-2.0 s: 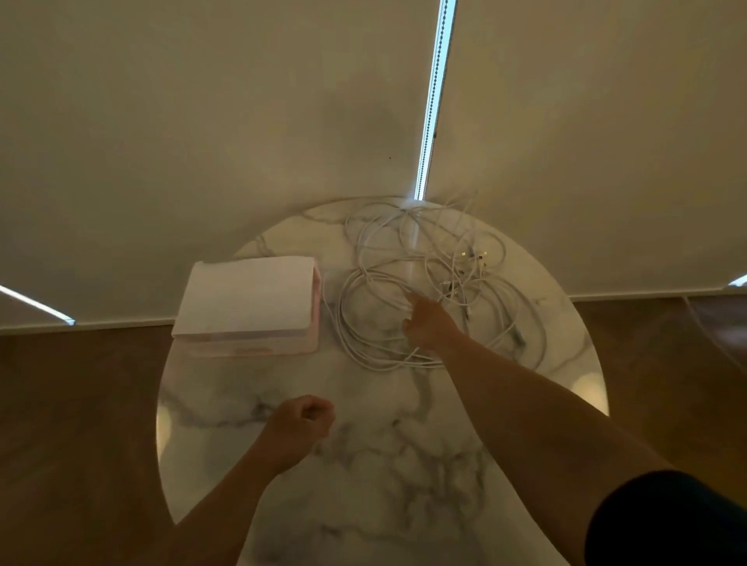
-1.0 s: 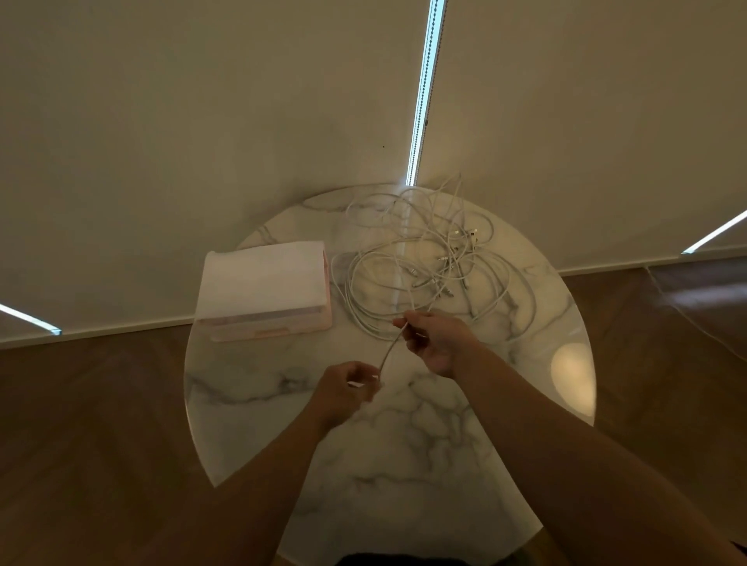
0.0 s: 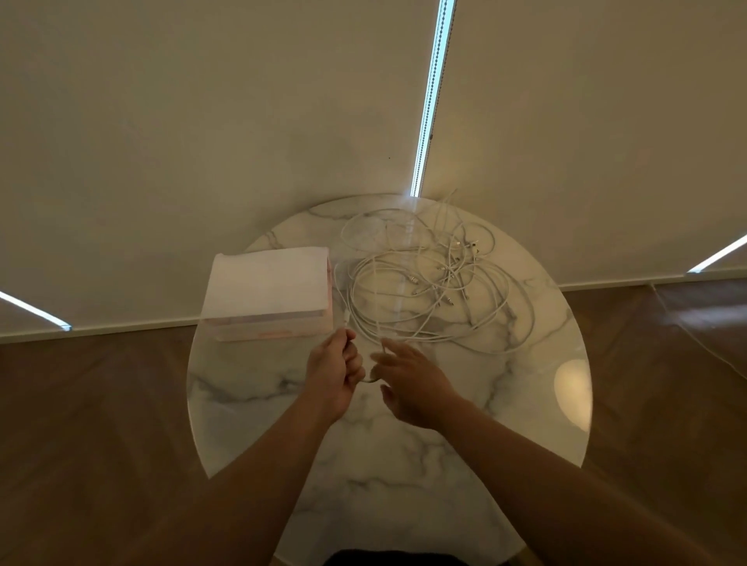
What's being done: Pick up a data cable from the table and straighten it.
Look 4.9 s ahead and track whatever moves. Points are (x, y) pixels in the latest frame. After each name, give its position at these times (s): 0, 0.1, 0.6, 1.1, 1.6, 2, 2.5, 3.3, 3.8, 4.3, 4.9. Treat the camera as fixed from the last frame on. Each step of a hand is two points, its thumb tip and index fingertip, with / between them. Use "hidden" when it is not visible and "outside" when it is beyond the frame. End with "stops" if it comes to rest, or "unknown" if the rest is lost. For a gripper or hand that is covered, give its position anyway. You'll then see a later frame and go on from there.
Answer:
white data cable: (403, 340) (391, 364) (422, 350) (440, 360) (416, 340) (414, 345) (395, 351) (416, 364) (425, 360) (450, 357) (451, 370)
left hand: (346, 332)/(356, 341) (338, 329)/(350, 337) (327, 349)/(337, 360) (309, 360)/(315, 376) (380, 364)/(383, 380) (368, 371)/(367, 386) (350, 366)/(349, 383) (350, 381)/(349, 397) (352, 380)/(351, 395) (357, 373)/(356, 389) (346, 372)/(344, 389)
right hand: (385, 384)/(370, 371) (384, 384)/(381, 383) (436, 337)/(435, 323) (438, 334)/(428, 336) (404, 357)/(406, 355) (434, 306)/(435, 315) (443, 250)/(428, 258) (468, 282)/(456, 291) (476, 242)/(461, 245) (466, 243)/(508, 274) (498, 270)/(481, 280)

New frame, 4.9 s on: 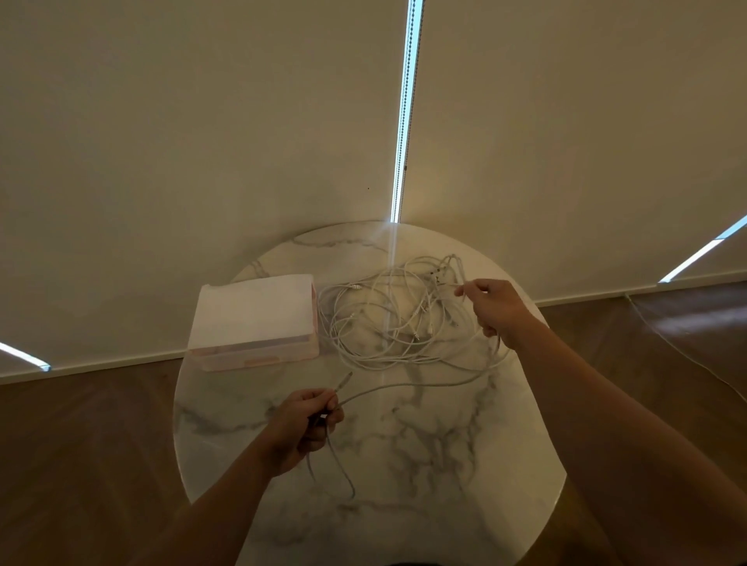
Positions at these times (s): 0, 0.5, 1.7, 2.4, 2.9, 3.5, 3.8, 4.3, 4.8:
white data cable: (432, 385) (432, 385) (437, 376) (422, 447) (421, 477) (416, 461) (403, 437) (392, 434) (381, 417)
left hand: (331, 393)/(329, 410) (325, 392)/(324, 408) (332, 388)/(331, 404) (323, 393)/(322, 409) (336, 402)/(335, 421) (282, 360)/(285, 381) (314, 373)/(321, 394) (330, 383)/(327, 404) (302, 363)/(299, 386)
right hand: (470, 288)/(456, 298) (462, 276)/(463, 302) (468, 284)/(466, 294) (502, 373)/(492, 382) (423, 414)/(420, 418) (467, 505)/(489, 533) (436, 463)/(440, 482) (410, 446)/(428, 475) (397, 437)/(397, 448)

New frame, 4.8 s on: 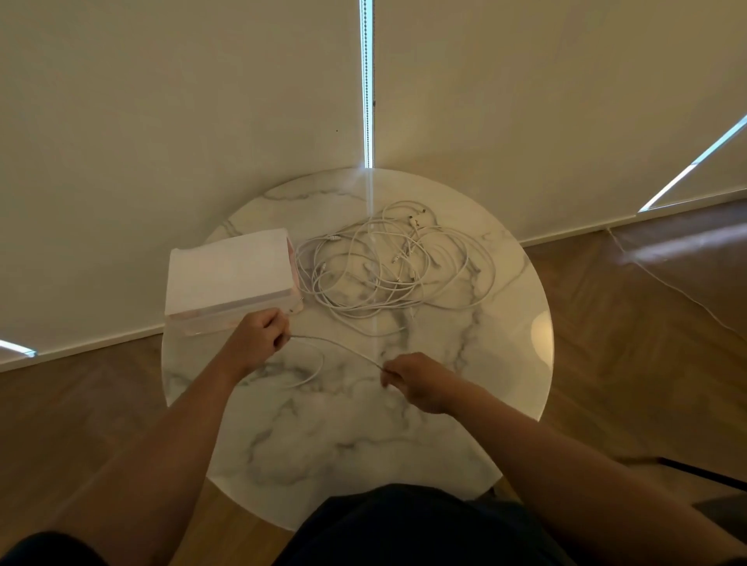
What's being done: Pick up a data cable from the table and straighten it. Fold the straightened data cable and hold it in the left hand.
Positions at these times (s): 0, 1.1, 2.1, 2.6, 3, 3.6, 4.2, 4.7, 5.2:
white data cable: (368, 359) (331, 312) (411, 410) (361, 401) (345, 400) (373, 419) (371, 406) (364, 424) (368, 425)
white data cable: hidden hidden hidden hidden hidden (398, 299) (392, 322) (379, 358) (362, 363)
left hand: (284, 316)/(283, 338) (242, 316)/(237, 333) (282, 323)/(296, 344) (245, 313)/(258, 330) (230, 311)/(243, 322) (221, 347)/(236, 349) (207, 346)/(217, 347) (230, 340)/(241, 344) (248, 327)/(254, 335)
right hand: (385, 377)/(386, 387) (337, 336)/(336, 354) (443, 376)/(433, 363) (382, 397)/(379, 393) (375, 420)/(374, 393) (385, 290)/(396, 288) (377, 292)/(365, 299) (343, 322)/(326, 321) (352, 387)/(352, 396)

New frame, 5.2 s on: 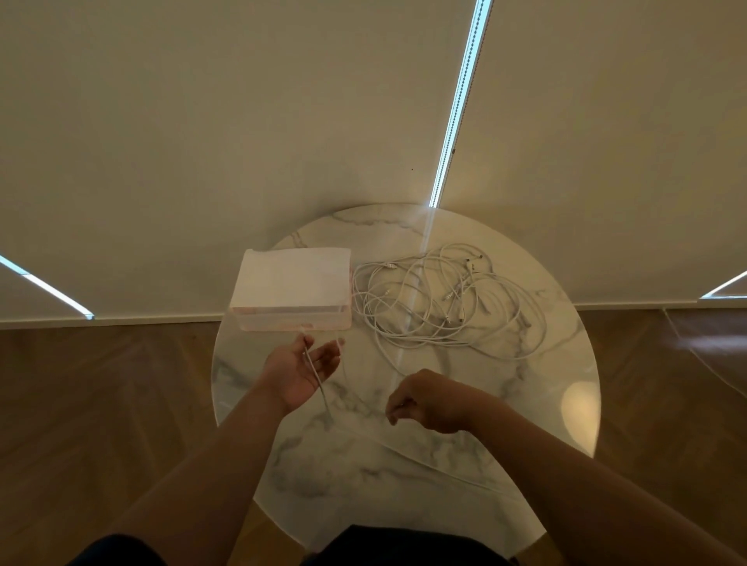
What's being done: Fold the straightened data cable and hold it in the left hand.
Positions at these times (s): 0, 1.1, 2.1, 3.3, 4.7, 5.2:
white data cable: (403, 455) (405, 452) (407, 452) (420, 475) (415, 466) (418, 467)
white data cable: (409, 391) (435, 436) (472, 394) (407, 357) (423, 332) (441, 319)
left hand: (306, 334)/(313, 342) (322, 329)/(333, 339) (321, 329)/(338, 327) (369, 353)/(369, 371) (311, 331)/(316, 342) (311, 330)/(316, 341)
right hand: (395, 412)/(392, 421) (359, 368)/(354, 384) (398, 405)/(397, 419) (401, 357)/(406, 374) (446, 336)/(479, 370) (462, 329)/(475, 363)

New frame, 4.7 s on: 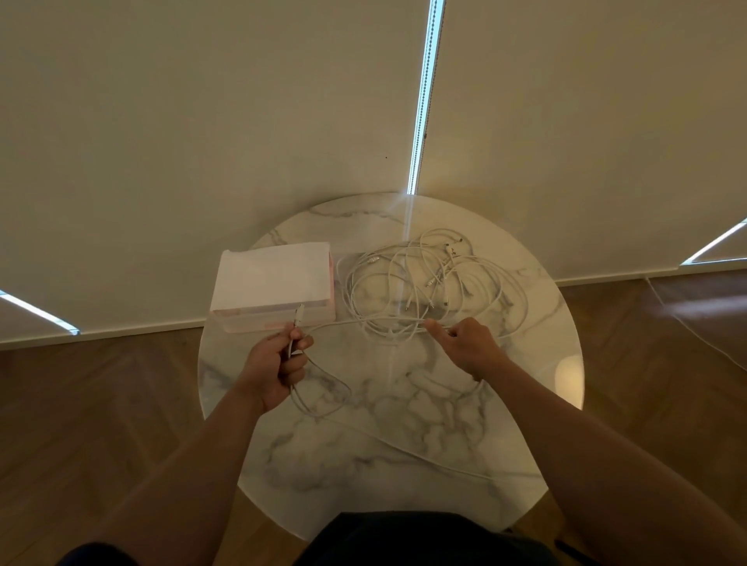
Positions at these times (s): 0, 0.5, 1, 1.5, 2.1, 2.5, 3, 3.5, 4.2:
white data cable: (403, 450) (405, 452) (408, 451) (411, 453) (416, 454) (424, 456) (427, 458) (410, 441) (414, 444)
white data cable: (403, 319) (420, 305) (431, 301) (433, 294) (440, 305) (458, 331) (443, 366) (423, 402) (440, 407)
left hand: (291, 327)/(296, 338) (291, 326)/(296, 337) (290, 325)/(295, 335) (291, 323)/(296, 333) (297, 324)/(303, 336) (304, 326)/(311, 339) (316, 326)/(322, 340) (283, 313)/(290, 324) (298, 317)/(305, 329)
right hand: (426, 322)/(460, 351) (441, 313)/(456, 345) (445, 305)/(454, 331) (460, 303)/(463, 316) (464, 318)/(465, 327) (470, 348)/(467, 353) (461, 388)/(449, 367) (478, 402)/(466, 392) (485, 425)/(512, 433)

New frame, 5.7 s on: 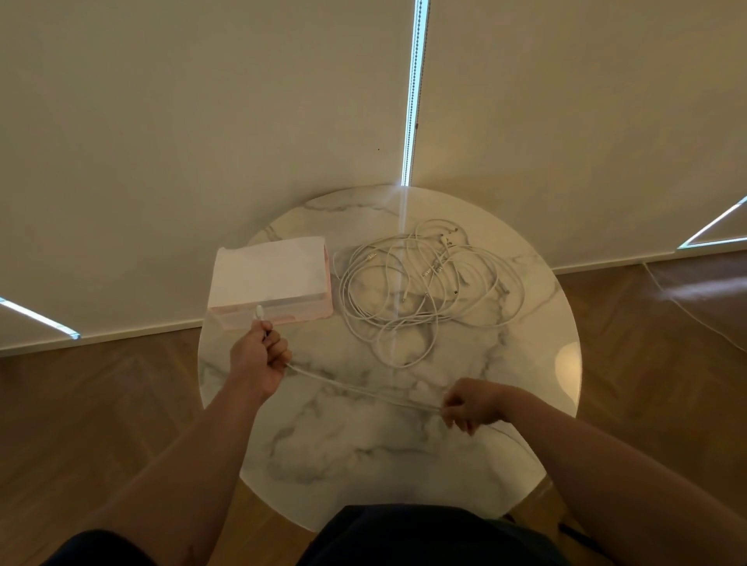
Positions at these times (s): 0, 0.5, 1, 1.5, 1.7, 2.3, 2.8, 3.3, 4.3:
white data cable: (403, 404) (402, 439) stops
white data cable: (406, 400) (408, 433) (412, 431) (419, 434) (413, 436) (417, 436) (422, 435) (422, 437) (416, 439)
white data cable: (404, 366) (407, 362) (394, 359) (415, 387) (424, 399) (417, 403) (415, 410) (417, 396) (409, 401)
left hand: (261, 321)/(270, 330) (284, 338)/(299, 345) (289, 344)/(298, 352) (300, 335)/(310, 341) (298, 336)/(310, 340) (302, 338)/(313, 344) (298, 340)/(310, 346) (301, 339)/(312, 346) (309, 329)/(327, 329)
right hand: (447, 411)/(451, 427) (433, 347)/(435, 360) (391, 355)/(402, 361) (415, 376)/(419, 374) (439, 331)/(450, 334) (429, 319)/(440, 330) (450, 288)/(457, 280) (472, 244)/(475, 241) (435, 267)/(417, 274)

